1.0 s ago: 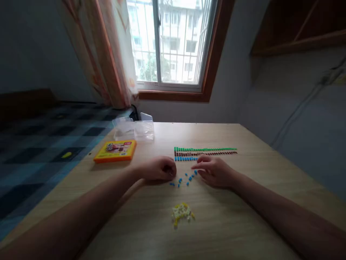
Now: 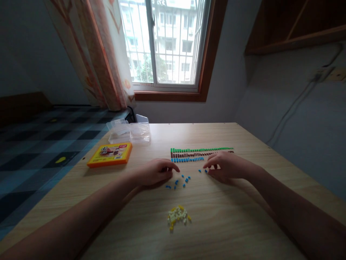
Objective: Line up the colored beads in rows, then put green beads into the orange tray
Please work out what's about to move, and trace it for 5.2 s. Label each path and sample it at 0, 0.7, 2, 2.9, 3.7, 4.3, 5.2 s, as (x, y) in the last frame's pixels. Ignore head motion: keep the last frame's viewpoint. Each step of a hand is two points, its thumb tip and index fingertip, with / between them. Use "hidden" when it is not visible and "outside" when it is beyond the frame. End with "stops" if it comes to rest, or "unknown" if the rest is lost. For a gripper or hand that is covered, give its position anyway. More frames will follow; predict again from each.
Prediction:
small blue bead: (206, 171) (209, 170) (208, 165) (210, 163) (206, 159) stops
right hand: (211, 172)/(204, 172) (212, 169)/(209, 173) (211, 163)/(212, 167) (213, 163)/(214, 168) (211, 159)/(207, 161) (207, 158)/(206, 160) (207, 158)/(205, 160)

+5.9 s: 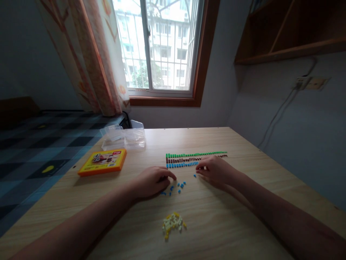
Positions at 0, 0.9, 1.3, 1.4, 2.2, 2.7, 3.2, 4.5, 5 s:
small blue bead: (195, 176) (203, 174) (202, 177) (203, 178) (203, 164) stops
right hand: (198, 171)/(197, 173) (208, 175)/(203, 176) (205, 176)/(202, 179) (206, 177)/(202, 179) (205, 163)/(203, 164) (204, 163)/(202, 164) (204, 163)/(202, 164) (186, 182)/(184, 186) (187, 179)/(184, 182)

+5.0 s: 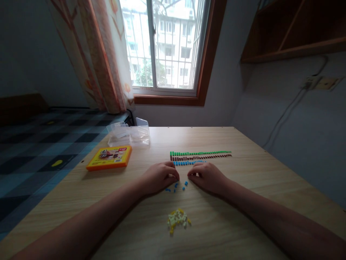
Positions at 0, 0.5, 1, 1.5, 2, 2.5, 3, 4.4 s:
left hand: (176, 178)/(179, 181) (173, 178)/(176, 180) (172, 177)/(178, 175) (176, 181)/(178, 183) (176, 185)/(178, 186) (174, 186)/(177, 188) (176, 184)/(177, 186) (179, 184)/(179, 187)
right hand: (191, 177)/(188, 180) (191, 183)/(187, 185) (189, 182)/(187, 184) (191, 180)/(185, 181) (196, 180)/(188, 183) (197, 183)/(188, 186) (187, 190)/(184, 193) (193, 171)/(190, 173)

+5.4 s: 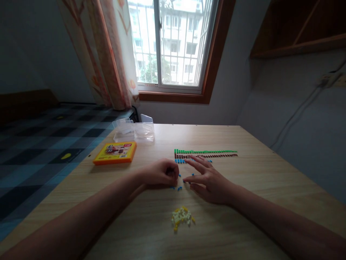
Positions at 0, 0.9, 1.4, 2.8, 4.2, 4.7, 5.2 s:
small blue bead: (193, 175) (193, 175) (193, 175) (194, 174) hidden hidden (212, 160)
left hand: (178, 185)/(175, 181) (172, 187)/(165, 178) (171, 188)/(173, 188) (178, 179)/(187, 182) (169, 152)/(170, 153) stops
right hand: (193, 184)/(184, 184) (193, 199)/(183, 190) (203, 167)/(195, 167) (197, 173)/(194, 178) (216, 164)/(212, 163) (214, 163)/(212, 164) (214, 160)/(211, 160)

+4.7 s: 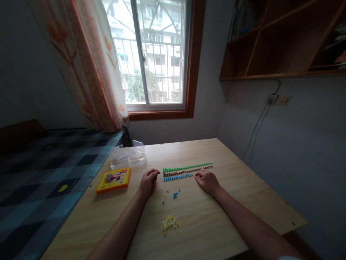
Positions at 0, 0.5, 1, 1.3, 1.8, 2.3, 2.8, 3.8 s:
small blue bead: (179, 191) (179, 191) (179, 191) (179, 191) (179, 191) (179, 191) (179, 191) (190, 185)
right hand: (197, 176)/(196, 178) (197, 174)/(195, 174) (198, 174)/(195, 174) (197, 175)/(194, 175) (197, 176)/(193, 176) (196, 176)/(193, 175) (193, 179)/(189, 178) (192, 185)/(191, 188)

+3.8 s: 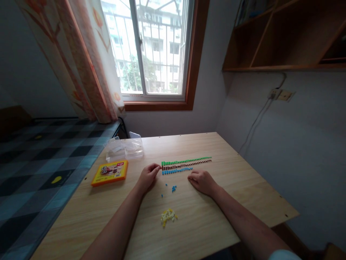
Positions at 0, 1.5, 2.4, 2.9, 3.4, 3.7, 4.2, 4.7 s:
small blue bead: (189, 178) (194, 168) stops
small blue bead: (175, 187) (175, 187) (175, 187) (175, 187) (175, 187) (185, 184) (198, 173) (198, 174)
right hand: (190, 179)/(189, 182) (196, 169)/(193, 168) (196, 169)/(192, 168) (193, 176)/(187, 174) (182, 190)/(176, 188) (186, 186)/(184, 189) (200, 174)/(196, 176) (200, 175)/(198, 176)

